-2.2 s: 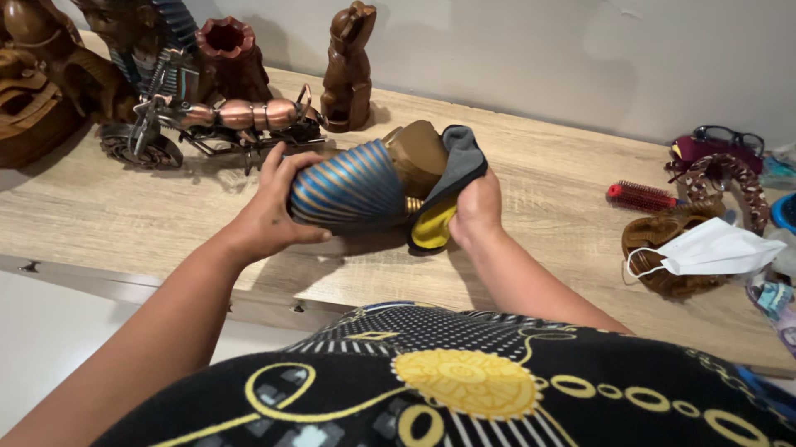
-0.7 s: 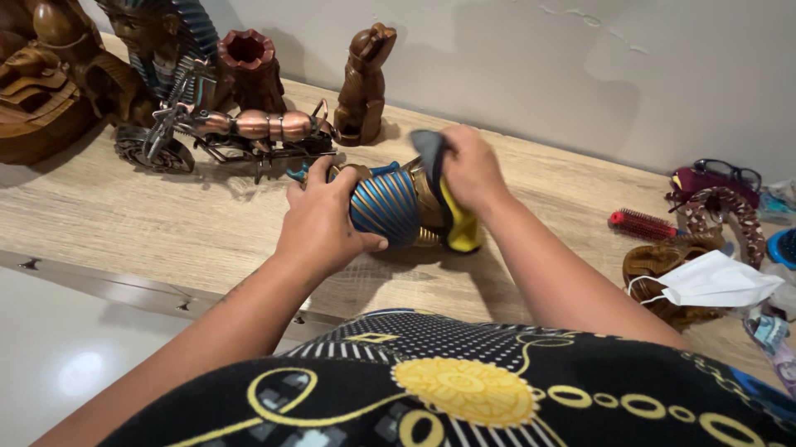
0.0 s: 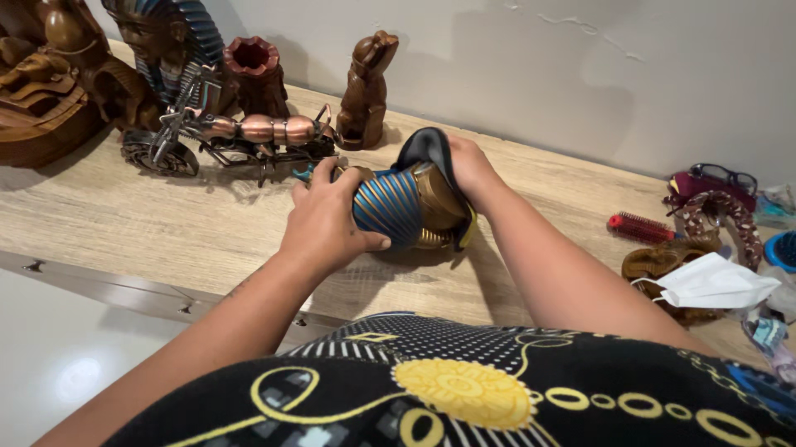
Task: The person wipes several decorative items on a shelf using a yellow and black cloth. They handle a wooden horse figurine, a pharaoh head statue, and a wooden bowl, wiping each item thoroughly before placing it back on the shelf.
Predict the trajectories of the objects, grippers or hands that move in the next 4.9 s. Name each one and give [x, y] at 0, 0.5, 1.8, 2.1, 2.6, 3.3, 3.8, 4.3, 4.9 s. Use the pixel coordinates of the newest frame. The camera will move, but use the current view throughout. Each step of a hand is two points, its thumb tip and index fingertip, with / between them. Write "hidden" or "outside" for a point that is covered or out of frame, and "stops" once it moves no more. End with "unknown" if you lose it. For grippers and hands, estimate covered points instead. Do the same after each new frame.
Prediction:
blue and gold pharaoh bust: [396, 206] [397, 202] [383, 194] [385, 196] [388, 200] [376, 185] [361, 194] stops
yellow and grey cloth: [440, 171] [454, 187] [447, 178] [457, 211] [459, 219] [443, 214] [431, 205] [447, 136] [402, 184]
left hand: [382, 253]/[368, 178] [381, 249]/[366, 173] [363, 197]/[310, 135] [357, 176]/[305, 142] [363, 188]/[295, 154] [356, 190]/[315, 140] [350, 204]/[314, 152] [354, 202]/[317, 151] [360, 197]/[324, 142]
right hand: [425, 142]/[418, 153] [452, 140]/[448, 154] [451, 134]/[453, 152] [452, 141]/[448, 147] [460, 143]/[436, 163] [444, 164]/[439, 157] [401, 161]/[409, 136] [453, 95]/[445, 85] [396, 187]/[406, 159]

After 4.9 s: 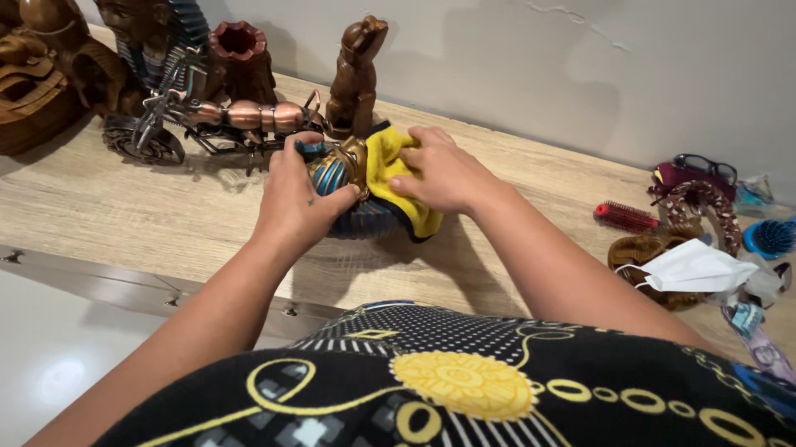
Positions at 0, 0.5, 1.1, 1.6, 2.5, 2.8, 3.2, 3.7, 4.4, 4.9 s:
yellow and grey cloth: [396, 180] [394, 180] [390, 171] [387, 171] [406, 162] [384, 172] [374, 153] [366, 140] [365, 140] [372, 134]
left hand: [353, 193]/[316, 136] [356, 191]/[321, 134] [355, 186]/[315, 129] [355, 187]/[315, 129] [366, 182]/[308, 135] [369, 191]/[295, 119] [375, 194]/[297, 115] [377, 195]/[304, 106] stops
right hand: [389, 183]/[399, 155] [393, 189]/[389, 175] [395, 191]/[390, 182] [393, 186]/[384, 177] [405, 132]/[397, 142] [356, 130]/[353, 137] [368, 140]/[366, 142] [381, 139]/[368, 144] [371, 138]/[362, 143] [379, 151]/[371, 141]

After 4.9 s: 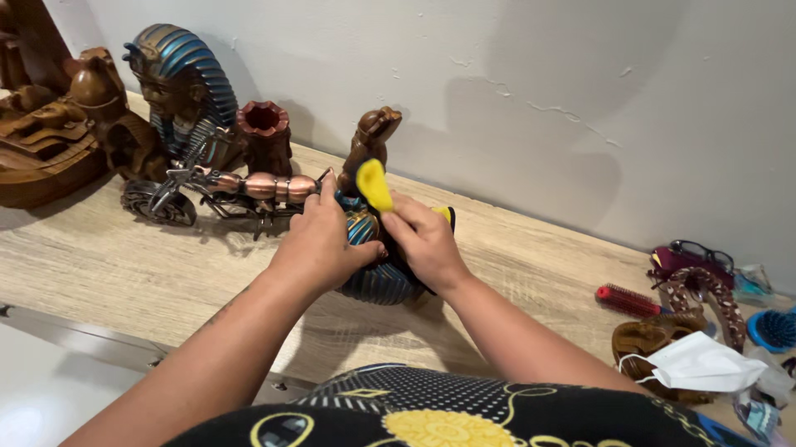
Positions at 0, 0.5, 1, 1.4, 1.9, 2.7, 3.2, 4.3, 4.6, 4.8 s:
blue and gold pharaoh bust: [373, 251] [374, 243] [367, 249] [372, 251] [371, 253] [367, 258] [363, 257] [382, 257] [392, 261] [390, 260]
yellow and grey cloth: [378, 196] [392, 241] [393, 197] [409, 252] [382, 205] [368, 193] [369, 192] [466, 237] [467, 184] [458, 162]
left hand: [381, 255]/[320, 172] [374, 252]/[316, 170] [375, 250]/[318, 167] [373, 249]/[323, 170] [372, 248]/[319, 168] [369, 244]/[318, 164] [366, 242]/[315, 162] [361, 271]/[343, 187] [360, 287]/[358, 207] [359, 291]/[359, 205]
right hand: [385, 212]/[377, 202] [380, 179]/[386, 193] [387, 214]/[390, 220] [365, 185]/[365, 201] [365, 193]/[363, 196] [351, 210]/[357, 202] [356, 215]/[364, 181] [485, 203]/[485, 217] [495, 134]/[486, 148] [500, 97]/[495, 108]

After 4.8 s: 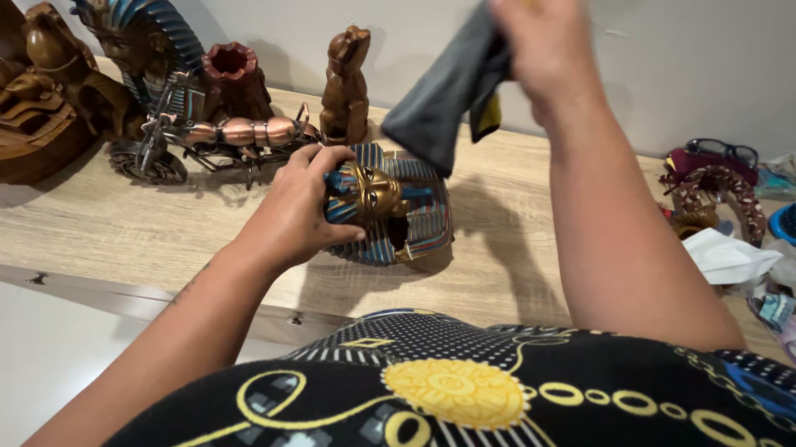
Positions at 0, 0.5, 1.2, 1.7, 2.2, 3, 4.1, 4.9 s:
yellow and grey cloth: [450, 93] [390, 153] [396, 159] [395, 160] [396, 161] [396, 163] [406, 170] [417, 173]
left hand: [357, 240]/[348, 150] [355, 235]/[351, 157] [358, 229]/[360, 150] [358, 232]/[362, 150] [355, 233]/[361, 151] [356, 234]/[358, 153] [356, 237]/[368, 153] [359, 229]/[370, 149]
right hand: [491, 10]/[487, 26] [403, 155]/[402, 152] [396, 166]/[385, 150] [391, 175]/[381, 161] [391, 172]/[385, 159] [392, 172]/[386, 163] [409, 161]/[398, 162] [410, 173]/[396, 159]

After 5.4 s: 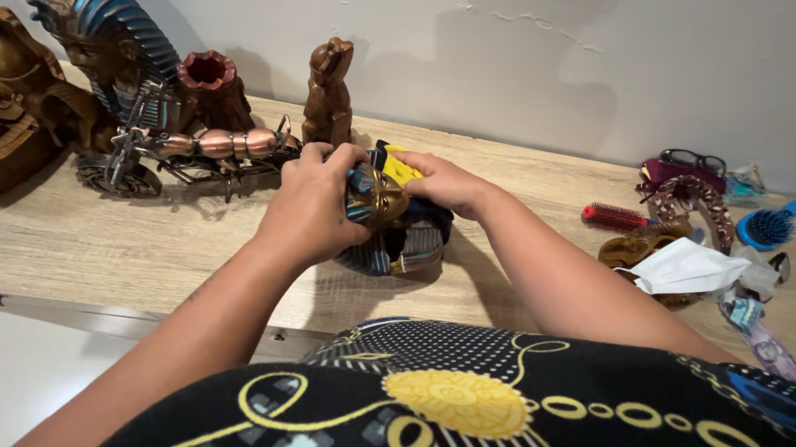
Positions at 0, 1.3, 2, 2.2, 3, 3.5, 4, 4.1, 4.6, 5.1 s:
blue and gold pharaoh bust: [387, 219] [389, 217] [397, 224] [398, 223] [373, 218] [370, 233] [384, 196] [383, 199] [378, 208] [372, 215]
yellow and grey cloth: [405, 174] [403, 170] [408, 173] [405, 160] [415, 174] [428, 168] [448, 227] [449, 235] [449, 242] [446, 247]
left hand: [362, 236]/[365, 155] [360, 239]/[360, 157] [373, 240]/[379, 162] [376, 240]/[381, 161] [345, 253]/[338, 172] [339, 223]/[314, 197] [312, 198]/[366, 228] [312, 198]/[366, 227] [299, 202]/[359, 230] [291, 213]/[353, 242]
right hand: [406, 184]/[387, 162] [402, 167]/[393, 157] [411, 180]/[406, 170] [412, 163]/[412, 168] [421, 163]/[401, 177] [444, 165]/[416, 178] [451, 151]/[431, 166] [449, 153]/[429, 170] [444, 170]/[425, 188] [439, 178]/[422, 194]

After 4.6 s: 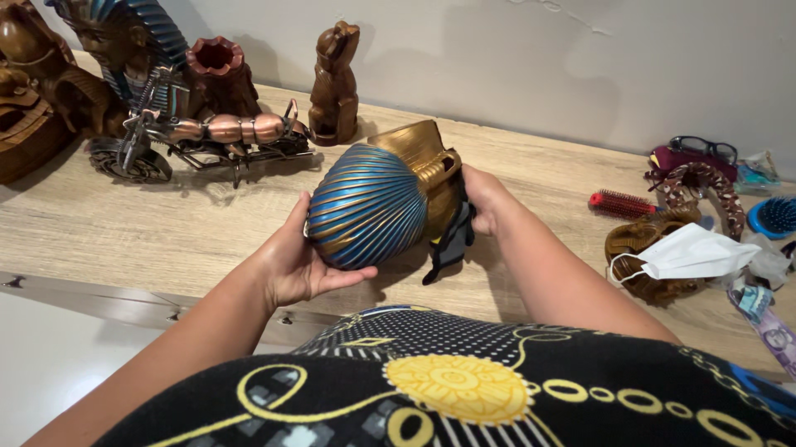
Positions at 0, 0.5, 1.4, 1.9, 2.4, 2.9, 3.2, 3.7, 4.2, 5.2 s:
blue and gold pharaoh bust: [382, 199] [375, 205] [377, 223] [406, 202] [407, 194] [401, 193] [398, 202] [369, 214] [386, 167] [375, 180]
yellow and grey cloth: [453, 233] [449, 238] [399, 149] [416, 179] [488, 172] [450, 206] [455, 238] [421, 257] [455, 146] [388, 103]
left hand: [302, 191]/[362, 220] [295, 202]/[356, 232] [371, 243]/[332, 180] [396, 237]/[375, 185] [401, 224]/[369, 172] [399, 225]/[368, 173] [391, 211]/[355, 178] [412, 164]/[372, 157] [395, 180]/[349, 80] [400, 201]/[334, 108]
right hand: [448, 161]/[429, 179] [443, 169]/[426, 185] [413, 138]/[419, 116] [376, 207]/[364, 173] [491, 181]/[496, 156] [453, 239]/[448, 201] [475, 240]/[462, 222] [445, 216]/[434, 215] [456, 150]/[444, 133] [385, 118]/[392, 120]

